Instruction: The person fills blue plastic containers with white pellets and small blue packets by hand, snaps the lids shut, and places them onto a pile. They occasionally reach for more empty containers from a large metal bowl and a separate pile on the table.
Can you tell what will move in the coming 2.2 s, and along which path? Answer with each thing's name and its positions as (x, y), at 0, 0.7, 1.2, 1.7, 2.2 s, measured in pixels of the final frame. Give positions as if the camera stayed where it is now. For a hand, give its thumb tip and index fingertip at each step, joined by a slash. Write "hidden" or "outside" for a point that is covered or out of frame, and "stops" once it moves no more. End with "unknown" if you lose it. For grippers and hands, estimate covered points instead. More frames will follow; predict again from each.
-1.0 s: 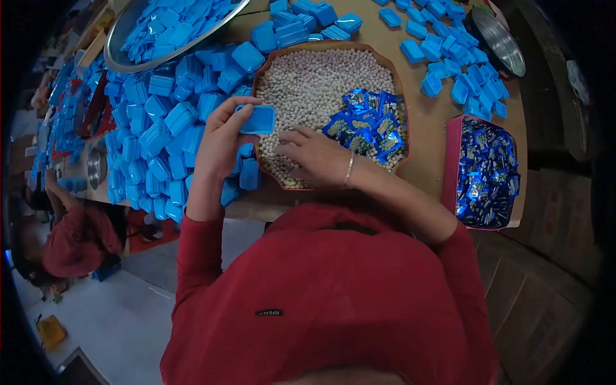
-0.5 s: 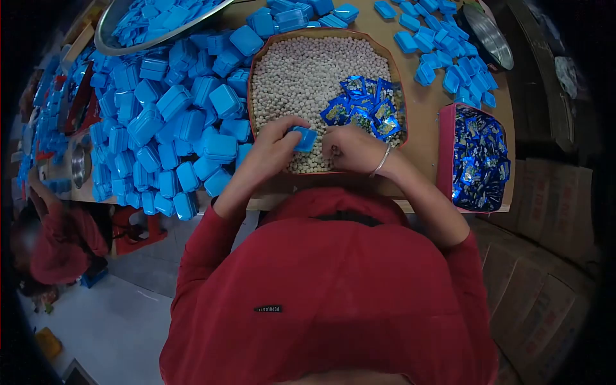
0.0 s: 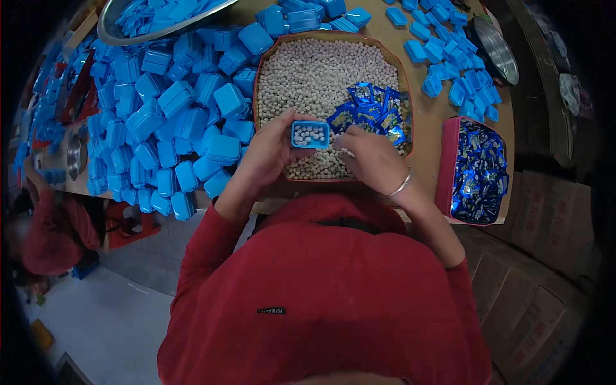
small blue plastic container: (310, 134) (307, 138) (314, 132) (308, 125) (320, 112)
left hand: (288, 110)/(313, 118) (300, 114)/(322, 121) (305, 118)/(318, 115) (310, 122)/(313, 114) (312, 93)/(322, 93)
right hand: (345, 154)/(340, 147) (313, 145)/(314, 140) (409, 44)/(413, 36) (367, 68)/(363, 65) (328, 102)/(327, 100)

